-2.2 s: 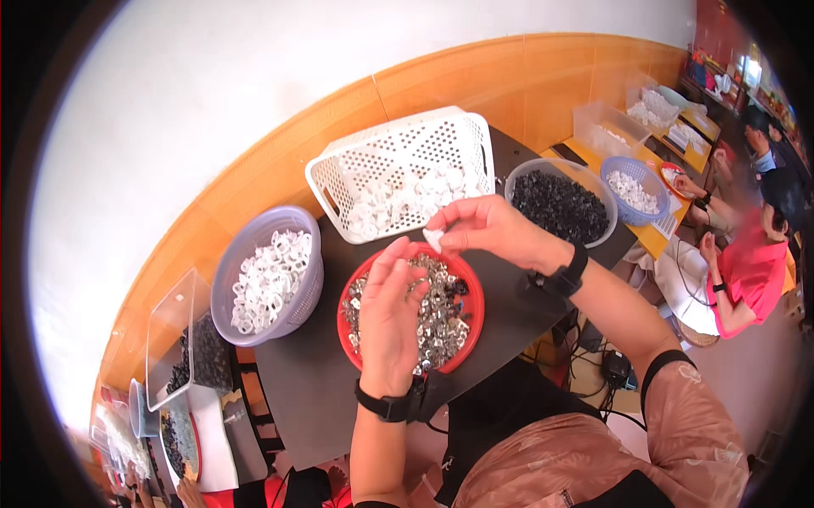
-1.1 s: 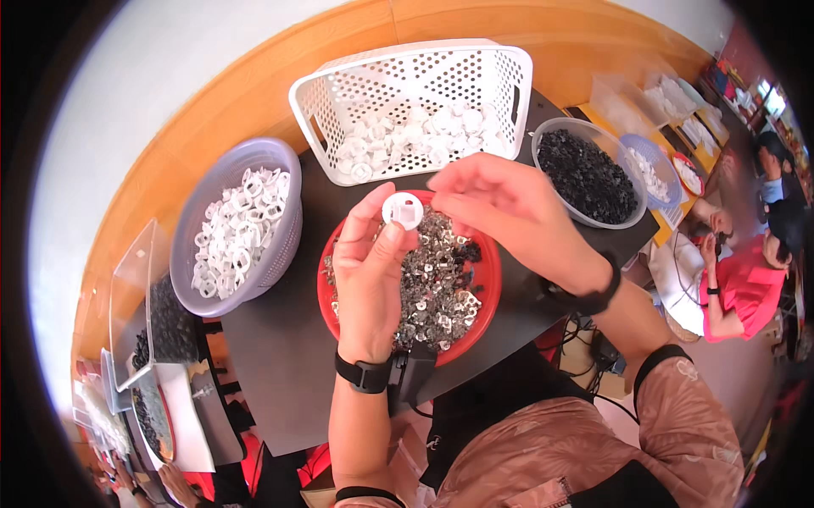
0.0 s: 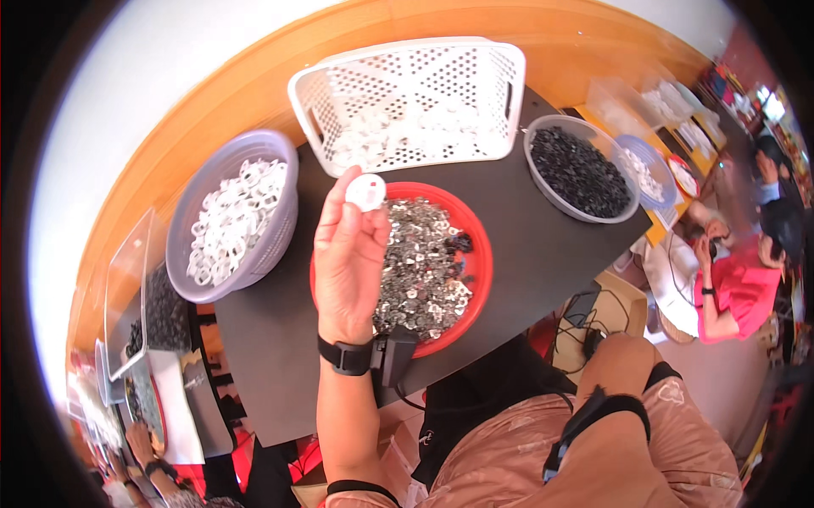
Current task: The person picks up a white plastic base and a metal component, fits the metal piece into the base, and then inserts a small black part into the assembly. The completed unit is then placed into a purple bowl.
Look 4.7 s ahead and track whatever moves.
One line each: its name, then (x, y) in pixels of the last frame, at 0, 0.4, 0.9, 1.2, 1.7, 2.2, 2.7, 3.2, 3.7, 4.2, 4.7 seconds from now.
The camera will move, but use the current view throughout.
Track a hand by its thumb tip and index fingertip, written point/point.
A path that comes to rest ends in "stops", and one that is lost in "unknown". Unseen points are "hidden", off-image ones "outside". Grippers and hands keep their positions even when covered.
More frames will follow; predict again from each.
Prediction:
white round plastic base: (366, 192) (383, 196) (362, 214) (327, 410) hidden hidden hidden hidden hidden hidden (398, 457)
left hand: (350, 205)/(358, 164) (360, 211)/(368, 170) (341, 224)/(351, 175) (312, 383)/(319, 394) (375, 436)/(382, 430) (380, 417)/(387, 414) (370, 362)/(377, 361) (380, 384)/(386, 383) (382, 334)/(388, 336) (379, 389)/(386, 390) (395, 432)/(412, 431)

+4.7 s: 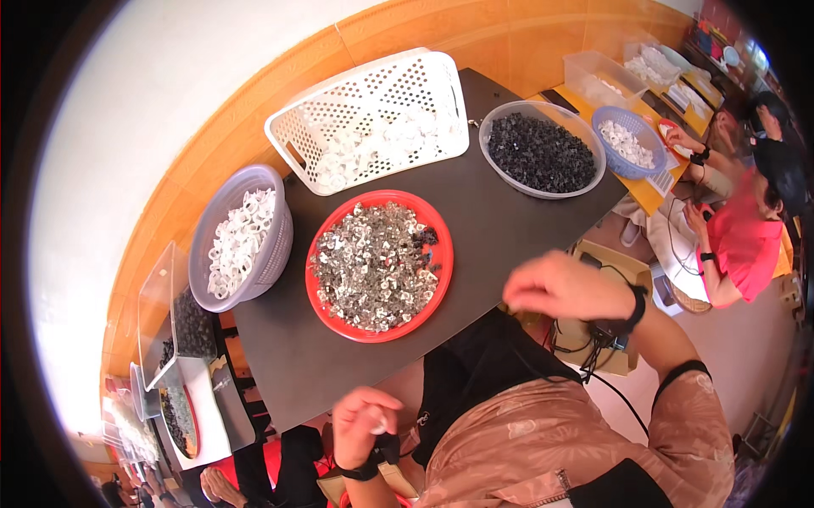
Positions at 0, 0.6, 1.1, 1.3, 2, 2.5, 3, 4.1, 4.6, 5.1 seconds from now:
white round plastic base: (379, 425) (320, 223) (337, 180) (335, 174) (322, 183) (323, 178) (309, 189) (324, 189) (326, 176) (323, 168)
left hand: (375, 403)/(392, 403) (303, 215)/(330, 181) (310, 173)/(347, 145) (309, 170)/(342, 144) (296, 175)/(320, 150) (301, 170)/(325, 151) (318, 174)/(322, 168) (303, 174)/(321, 176) (299, 176)/(324, 156) (311, 172)/(319, 151)
right hand: (517, 302)/(516, 298) (441, 222)/(442, 225) (437, 231)/(440, 231) (436, 224)/(440, 223) (442, 220)/(448, 219) (426, 213)/(429, 212) (332, 155)/(330, 155) (334, 164)/(332, 161) (338, 156)/(335, 154) (346, 171)/(332, 165)

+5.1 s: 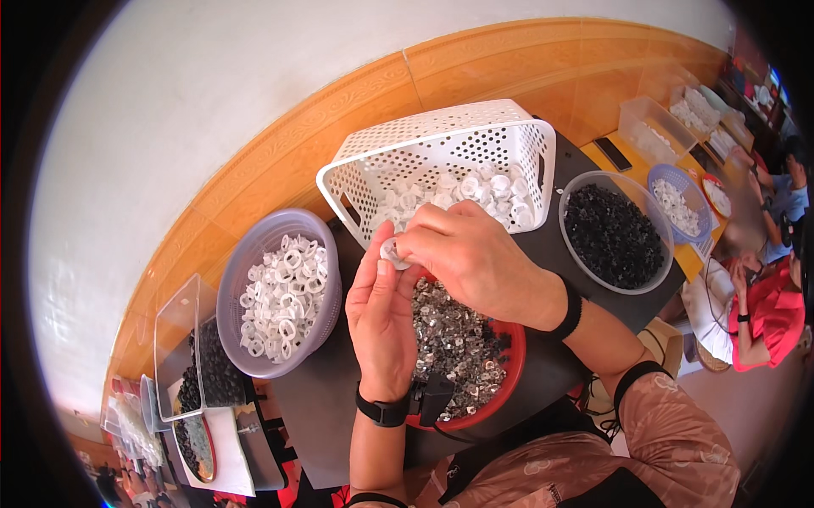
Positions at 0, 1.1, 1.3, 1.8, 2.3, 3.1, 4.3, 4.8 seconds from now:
white round plastic base: (394, 253) (399, 251) (392, 258) (388, 263) (384, 263) (389, 261) (386, 261) (372, 272)
left hand: (383, 261)/(387, 226) (392, 264)/(386, 225) (389, 267)/(383, 229) (380, 268)/(381, 230) (378, 268)/(381, 232) (376, 268)/(382, 233) (368, 273)/(379, 227) (357, 276)/(370, 235)
right hand: (426, 264)/(411, 257) (414, 241)/(424, 235) (414, 249)/(426, 247) (411, 257)/(421, 254) (408, 260)/(420, 259) (414, 258)/(423, 256) (492, 292)/(496, 297) (485, 303)/(490, 304)

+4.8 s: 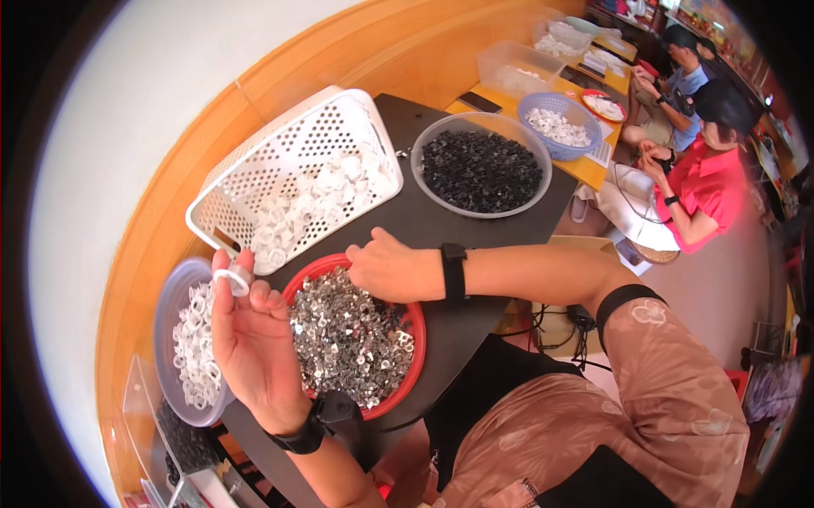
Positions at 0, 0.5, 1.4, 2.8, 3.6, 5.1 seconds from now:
white round plastic base: (232, 281) (267, 282) (235, 286) (235, 282) (256, 276) (311, 325)
small metal component: hidden hidden hidden (235, 283) (257, 279) hidden
left hand: (216, 287)/(223, 250) (244, 277)/(255, 264) (243, 268)/(242, 266) (209, 285)/(225, 272) (225, 280)/(242, 248) (285, 326)/(301, 309)
right hand: (373, 280)/(378, 279) (289, 272)/(294, 266) (229, 246)/(238, 260) (265, 247)/(270, 244) (359, 270)/(361, 265) (387, 303)/(385, 298)

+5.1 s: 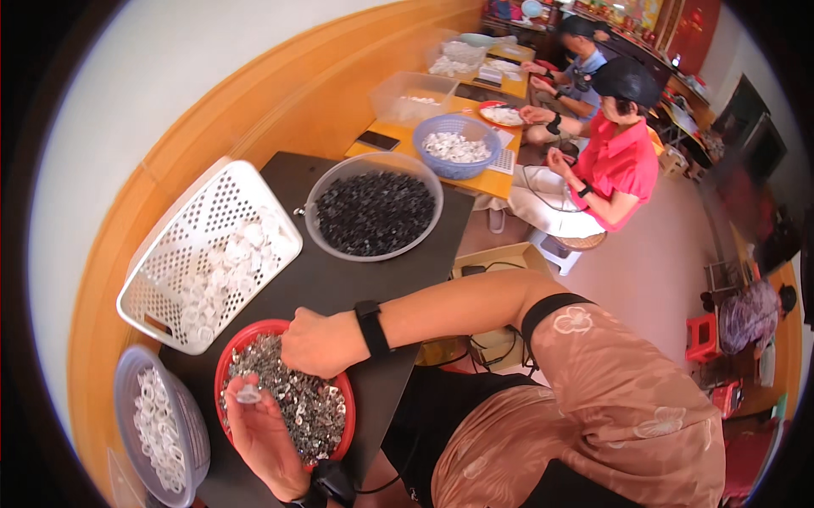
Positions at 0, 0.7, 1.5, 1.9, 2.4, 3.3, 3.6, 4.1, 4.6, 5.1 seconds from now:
white round plastic base: (248, 395) (235, 396) (221, 398) (228, 397) (231, 397) (215, 385) (213, 387) (208, 390) (208, 393) (214, 389)
left hand: (225, 400)/(236, 381) (242, 388)/(238, 371) (209, 400)/(211, 389) (214, 398)/(220, 388) (216, 392)/(223, 385) (211, 398)/(201, 369) (214, 400)/(203, 374) (212, 399)/(203, 375) (215, 403)/(202, 382) (219, 397)/(207, 376)
right hand: (315, 361)/(312, 356) (239, 375)/(243, 364) (209, 383)/(208, 374) (212, 380)/(212, 375) (217, 381)/(225, 374) (207, 382)/(212, 370) (207, 387)/(211, 374) (211, 388)/(214, 377) (213, 389)/(214, 382) (218, 390)/(216, 379)

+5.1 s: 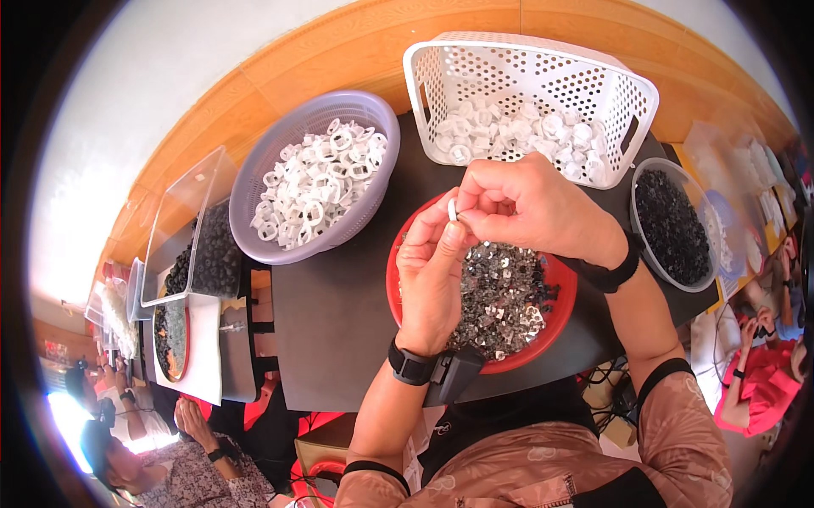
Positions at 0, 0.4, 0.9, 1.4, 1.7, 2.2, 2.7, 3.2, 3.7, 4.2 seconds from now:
white round plastic base: (453, 211) (448, 213) (436, 214) (441, 216) (458, 208) (498, 213) (367, 108) hidden hidden hidden
left hand: (453, 224)/(456, 194) (448, 226)/(449, 195) (434, 226)/(435, 199) (436, 230)/(446, 204) (446, 220)/(452, 185) (487, 220)/(494, 186) (478, 204)/(499, 184) (439, 201)/(469, 188) (416, 211)/(445, 201) (418, 208)/(446, 199)
right hand: (474, 222)/(479, 211) (468, 225)/(476, 215) (456, 222)/(464, 208) (468, 227)/(471, 219) (469, 216)/(465, 201) (508, 237)/(482, 200) (405, 72)/(396, 43) (558, 188)/(561, 189) (569, 236)/(566, 230) (552, 163)/(552, 152)

